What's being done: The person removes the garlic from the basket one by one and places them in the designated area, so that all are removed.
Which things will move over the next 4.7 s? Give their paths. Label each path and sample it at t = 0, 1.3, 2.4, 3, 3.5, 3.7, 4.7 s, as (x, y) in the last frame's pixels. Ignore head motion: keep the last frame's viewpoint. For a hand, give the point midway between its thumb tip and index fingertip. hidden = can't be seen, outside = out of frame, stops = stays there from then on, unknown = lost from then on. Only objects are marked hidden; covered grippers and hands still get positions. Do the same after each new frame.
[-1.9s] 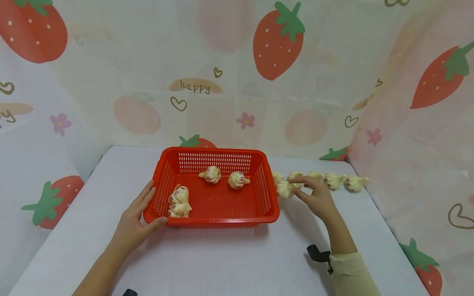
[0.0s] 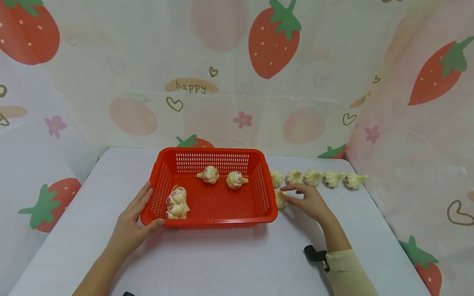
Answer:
right hand: (276, 191) (270, 167) (210, 143) (204, 155) (203, 164) (203, 165) (202, 171)

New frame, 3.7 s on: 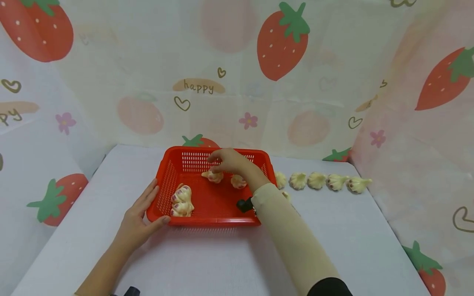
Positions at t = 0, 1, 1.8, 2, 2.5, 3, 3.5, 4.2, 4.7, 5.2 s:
garlic bulb: (215, 175) (215, 177) (218, 180) (217, 178) (215, 173) (216, 172) (232, 162) (257, 164) (274, 169) (292, 180)
right hand: (208, 165) (207, 171) (209, 181) (209, 180) (206, 174) (207, 167) (223, 156) (250, 157) (269, 164) (289, 174)

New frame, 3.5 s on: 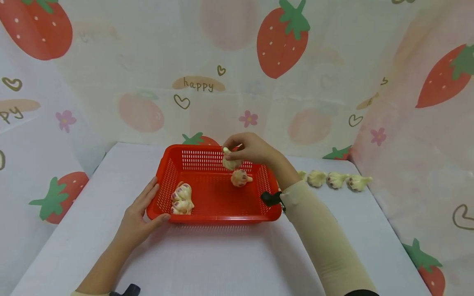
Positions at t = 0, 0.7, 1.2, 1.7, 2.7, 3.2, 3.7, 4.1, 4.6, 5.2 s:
garlic bulb: (232, 160) (256, 162) (274, 168) (292, 178) (306, 184) (305, 190) (303, 194) stops
right hand: (222, 154) (250, 155) (269, 162) (288, 172) (302, 178) (301, 183) (299, 186) (299, 188) (300, 189) (303, 185)

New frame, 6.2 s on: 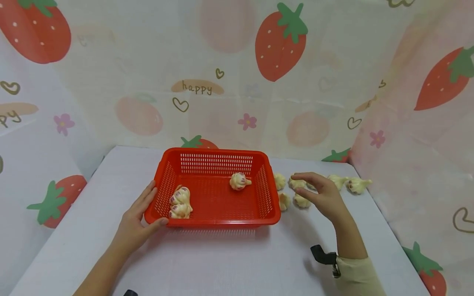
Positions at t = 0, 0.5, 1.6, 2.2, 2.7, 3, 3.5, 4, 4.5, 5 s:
right hand: (287, 181) (264, 173) (212, 171) (190, 178) (183, 184) (184, 186) (184, 190) (185, 190) (185, 189) (188, 187)

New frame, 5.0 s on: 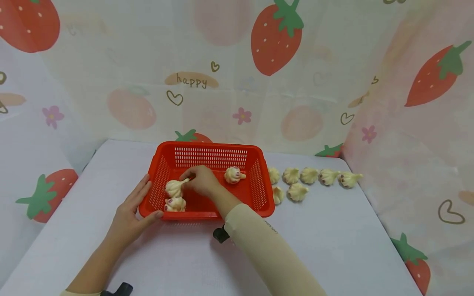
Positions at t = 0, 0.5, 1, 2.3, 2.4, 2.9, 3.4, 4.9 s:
garlic bulb: (174, 188) (175, 181) (182, 173) (235, 181) (239, 182) (251, 182) (270, 174) (320, 179)
right hand: (183, 182) (183, 172) (191, 167) (243, 176) (246, 176) (258, 176) (275, 171) (320, 173)

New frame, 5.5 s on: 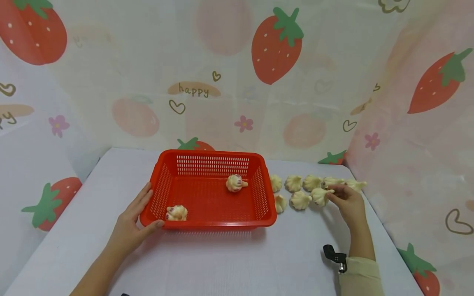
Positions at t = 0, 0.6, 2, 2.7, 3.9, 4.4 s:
right hand: (318, 187) (317, 191) (323, 176) (284, 172) (209, 178) (184, 186)

